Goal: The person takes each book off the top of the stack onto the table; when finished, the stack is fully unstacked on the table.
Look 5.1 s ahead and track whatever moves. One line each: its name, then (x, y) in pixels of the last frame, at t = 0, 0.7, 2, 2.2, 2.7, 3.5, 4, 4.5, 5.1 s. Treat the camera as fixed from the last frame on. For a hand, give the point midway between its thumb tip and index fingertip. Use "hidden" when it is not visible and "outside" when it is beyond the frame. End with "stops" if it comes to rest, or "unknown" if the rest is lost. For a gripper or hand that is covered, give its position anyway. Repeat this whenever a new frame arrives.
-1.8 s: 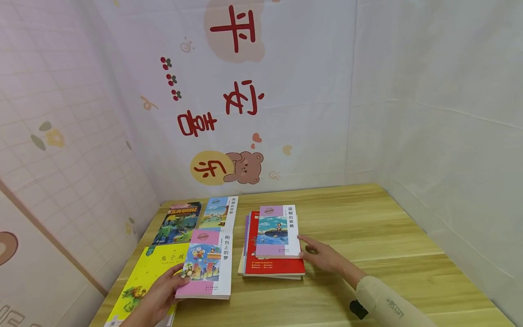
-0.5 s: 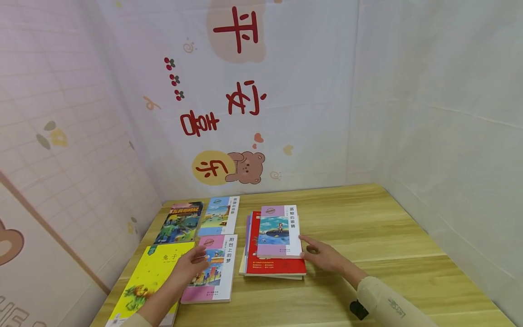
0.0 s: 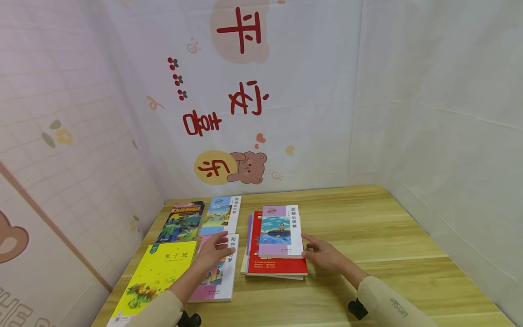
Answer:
pink book with blue whale cover: (281, 231) (281, 231) (284, 230) (285, 230) (285, 229) (290, 226) (295, 215) (312, 204) (325, 202)
left hand: (230, 243) (248, 246) (253, 251) stops
right hand: (302, 246) (303, 237) (303, 241) (304, 241) (303, 243) (309, 235) (315, 224) (331, 215) (342, 213)

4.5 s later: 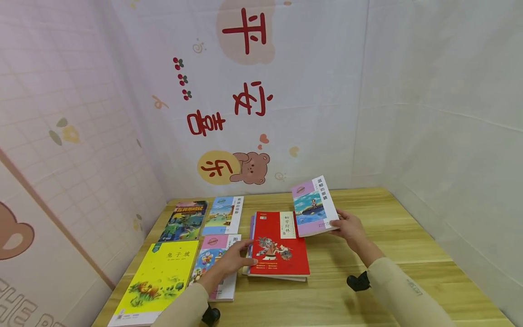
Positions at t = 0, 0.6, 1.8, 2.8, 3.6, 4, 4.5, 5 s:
pink book with blue whale cover: (315, 206) (327, 205) (319, 212) stops
right hand: (334, 217) (345, 215) (330, 208) (308, 242) (305, 250) (305, 251) (305, 246) (303, 246)

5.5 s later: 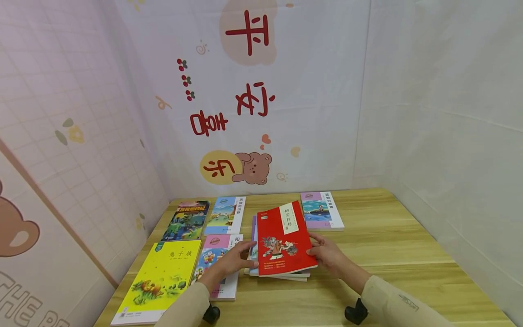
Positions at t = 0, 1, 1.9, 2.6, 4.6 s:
red book: (284, 238) (293, 228) (311, 217) (324, 212) hidden
right hand: (307, 244) (317, 232) (335, 224) (348, 217) unknown

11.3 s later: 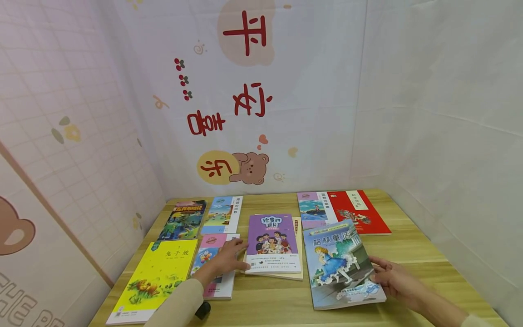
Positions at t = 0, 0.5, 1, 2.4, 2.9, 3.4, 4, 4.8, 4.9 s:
blue fairy tale book with girl on cover: (340, 263) (339, 271) (332, 276) stops
right hand: (373, 271) (372, 284) (375, 276) (303, 243) (298, 244) (298, 241) (295, 238) stops

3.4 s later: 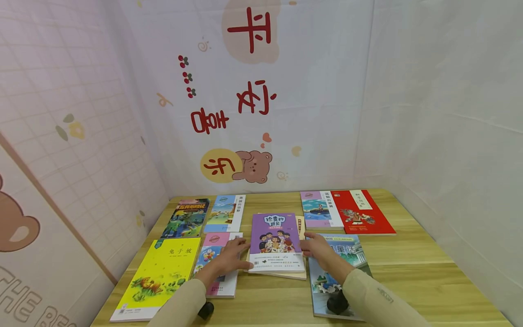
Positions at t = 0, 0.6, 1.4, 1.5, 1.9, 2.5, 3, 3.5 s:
purple book with white band: (276, 242) (276, 240) (277, 238) (277, 238) (283, 237) (287, 236) (295, 234) (309, 235)
right hand: (302, 241) (299, 237) (296, 238) (297, 238) (303, 236) (307, 234) (315, 230) (331, 232)

